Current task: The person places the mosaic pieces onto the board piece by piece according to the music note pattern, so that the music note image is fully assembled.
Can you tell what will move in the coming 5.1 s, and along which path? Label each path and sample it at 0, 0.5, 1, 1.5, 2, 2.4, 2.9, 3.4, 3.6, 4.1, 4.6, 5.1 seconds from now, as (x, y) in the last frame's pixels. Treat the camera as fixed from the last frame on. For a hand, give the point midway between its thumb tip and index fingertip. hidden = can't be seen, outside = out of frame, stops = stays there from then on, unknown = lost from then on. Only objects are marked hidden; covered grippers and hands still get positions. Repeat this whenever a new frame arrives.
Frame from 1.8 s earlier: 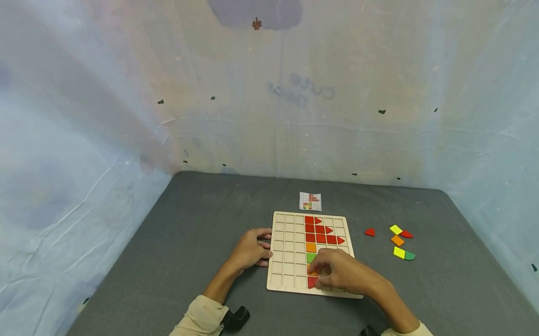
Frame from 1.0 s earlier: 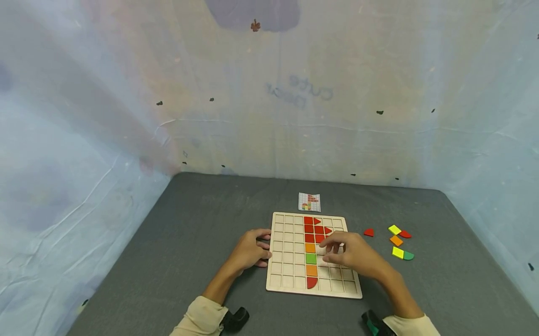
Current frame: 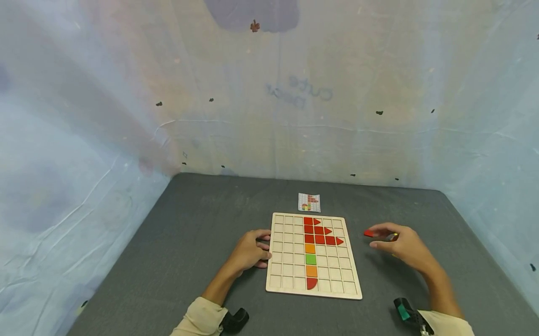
yellow square tile: (398, 253) (398, 253) (396, 252) (397, 252) (398, 252) (395, 249) (380, 246) (360, 246) (353, 247) (338, 249) (325, 256) (313, 265)
right hand: (367, 238) (384, 242) (392, 249) (395, 253) (396, 254) (393, 251) (376, 249) (356, 249) (349, 249) (335, 252) (321, 259) (309, 269)

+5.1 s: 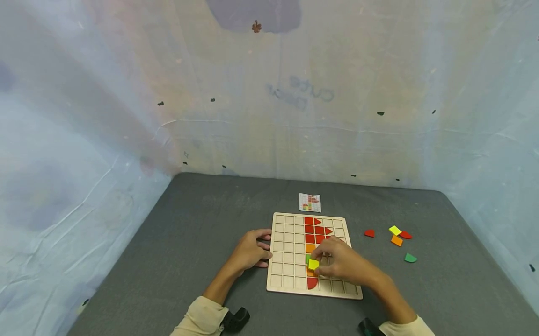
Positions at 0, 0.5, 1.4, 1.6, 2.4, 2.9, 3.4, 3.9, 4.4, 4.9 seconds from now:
yellow square tile: (313, 265) (306, 272) (301, 281) stops
right hand: (310, 269) (301, 276) (295, 286) (295, 287) (300, 273) (313, 253) (331, 234) (352, 229) (371, 227) (385, 229)

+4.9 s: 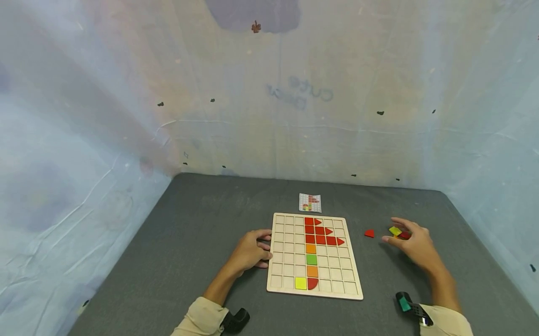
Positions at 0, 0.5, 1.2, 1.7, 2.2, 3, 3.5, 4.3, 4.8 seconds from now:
yellow square tile: (395, 231) (393, 232) (389, 237) (385, 237) (367, 233) (341, 237) (323, 245) (305, 260) (300, 269)
right hand: (385, 229) (388, 232) (387, 240) (383, 239) (364, 236) (337, 238) (319, 247) (300, 262) (295, 271)

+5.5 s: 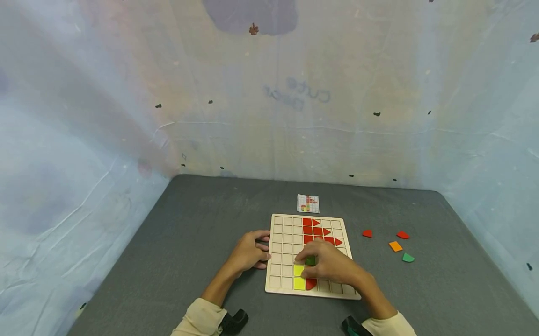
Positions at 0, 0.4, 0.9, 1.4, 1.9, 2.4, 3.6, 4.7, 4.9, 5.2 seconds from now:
orange square tile: (395, 246) (395, 246) (395, 246) (395, 246) (395, 246) (395, 246) (391, 245) (364, 238) (354, 238) (341, 240)
right hand: (295, 270) (304, 260) (332, 243) (359, 236) (381, 239) (392, 245) (390, 248) (360, 241) (350, 241) (338, 244)

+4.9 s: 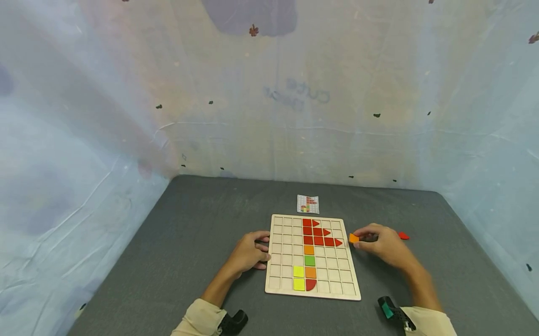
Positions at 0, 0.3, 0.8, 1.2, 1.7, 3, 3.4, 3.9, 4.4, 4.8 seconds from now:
orange square tile: (354, 239) (341, 241) (320, 247) (305, 255) (292, 264) (287, 271) stops
right hand: (350, 242) (337, 244) (317, 250) (302, 258) (288, 267) (287, 267) (302, 251) (332, 247) (365, 246) (386, 252)

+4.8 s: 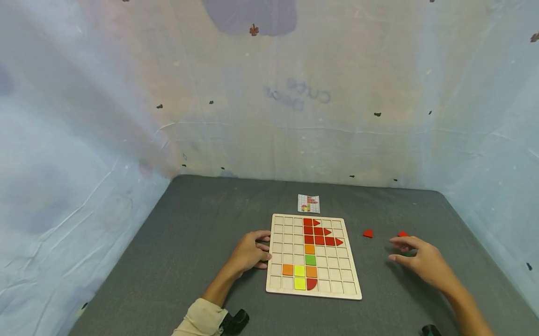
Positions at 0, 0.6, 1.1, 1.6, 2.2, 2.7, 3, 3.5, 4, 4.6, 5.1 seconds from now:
green quarter-circle tile: (408, 258) (408, 258) (407, 260) (406, 261) (387, 260) (367, 258) (355, 258) (332, 262) (315, 265) (299, 273) (291, 278)
right hand: (386, 251) (402, 258) (406, 261) (405, 263) (385, 263) (365, 261) (352, 261) (329, 265) (311, 270) (294, 278) (286, 283)

